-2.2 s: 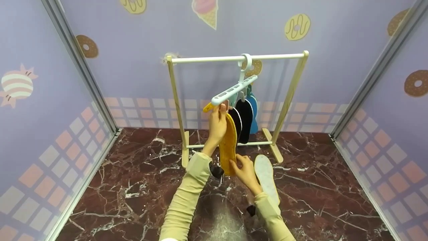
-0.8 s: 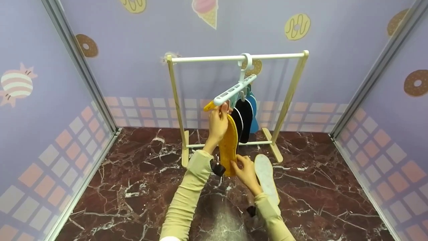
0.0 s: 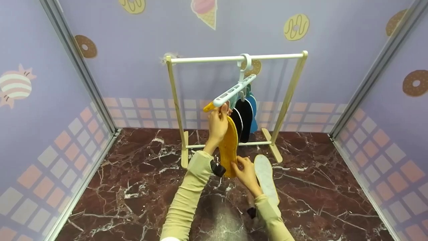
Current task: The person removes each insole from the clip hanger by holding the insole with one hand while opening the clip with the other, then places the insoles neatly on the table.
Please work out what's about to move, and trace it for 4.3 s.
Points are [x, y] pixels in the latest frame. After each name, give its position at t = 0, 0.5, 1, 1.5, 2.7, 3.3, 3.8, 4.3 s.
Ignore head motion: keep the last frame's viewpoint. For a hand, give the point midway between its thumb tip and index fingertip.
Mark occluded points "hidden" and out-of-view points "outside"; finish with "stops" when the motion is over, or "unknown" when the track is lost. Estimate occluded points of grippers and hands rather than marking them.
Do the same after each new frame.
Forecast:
yellow insole: [229, 147] [229, 150] [232, 146] [233, 146] [244, 146] [253, 147] [258, 156] [260, 158]
left hand: [226, 104] [225, 102] [224, 101] [224, 102] [218, 100] [215, 100] [214, 100] [212, 100]
right hand: [230, 159] [231, 161] [231, 161] [234, 159] [245, 159] [251, 160] [257, 158] [259, 158]

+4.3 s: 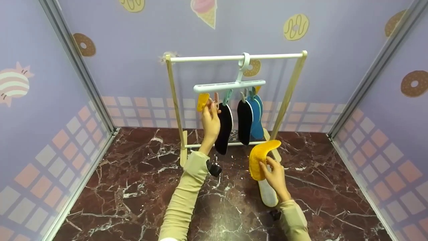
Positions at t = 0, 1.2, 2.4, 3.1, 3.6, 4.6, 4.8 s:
yellow insole: [259, 157] [262, 159] [264, 162] [265, 164] [266, 164] [266, 168] [265, 169]
right hand: [258, 157] [263, 152] [265, 159] [265, 160] [265, 159] [267, 167] [268, 168]

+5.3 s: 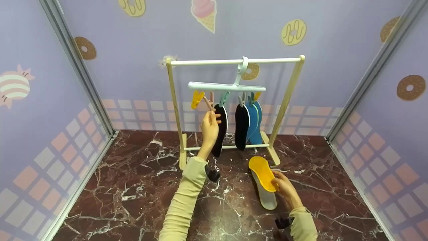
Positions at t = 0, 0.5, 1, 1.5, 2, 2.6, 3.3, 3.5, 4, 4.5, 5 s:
right hand: [268, 174] [269, 176] [270, 181] [270, 187] [271, 190] [273, 190] [273, 194] [272, 195] stops

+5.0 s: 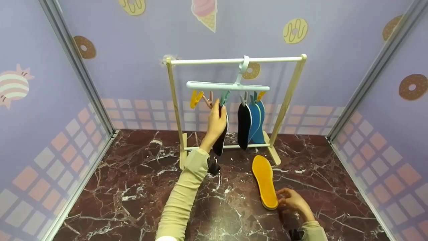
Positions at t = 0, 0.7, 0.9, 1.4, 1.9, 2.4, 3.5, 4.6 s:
right hand: [277, 196] [271, 175] [266, 167] [254, 154] [245, 150] [240, 149] [231, 149] [223, 149]

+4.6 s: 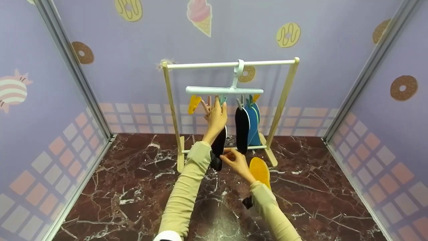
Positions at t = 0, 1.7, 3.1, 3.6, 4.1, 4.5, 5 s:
black insole with white edge: [219, 143] [223, 143] [224, 143] [225, 143] [226, 144] [228, 146] [230, 147]
pale blue clip hanger: [226, 90] [237, 96] hidden hidden [230, 93] stops
left hand: [219, 97] [228, 94] unknown
right hand: [219, 151] [222, 155] [224, 157] [225, 158] [227, 159] [231, 159] [232, 160]

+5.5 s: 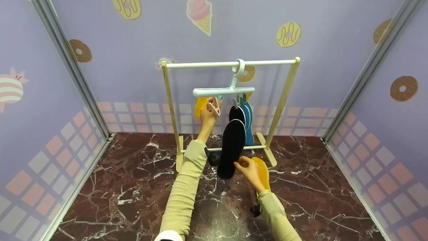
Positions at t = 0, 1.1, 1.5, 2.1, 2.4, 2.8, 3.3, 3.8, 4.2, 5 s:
black insole with white edge: [231, 148] [242, 151] [246, 152] [259, 159] [260, 164] [263, 170] [263, 170] [263, 169] [263, 170] [261, 173]
left hand: [217, 98] [223, 106] [224, 100] [224, 90] [225, 91] stops
right hand: [233, 161] [245, 161] [248, 161] [263, 166] [266, 168] [270, 171] [270, 170] [269, 169] [268, 170] [267, 173]

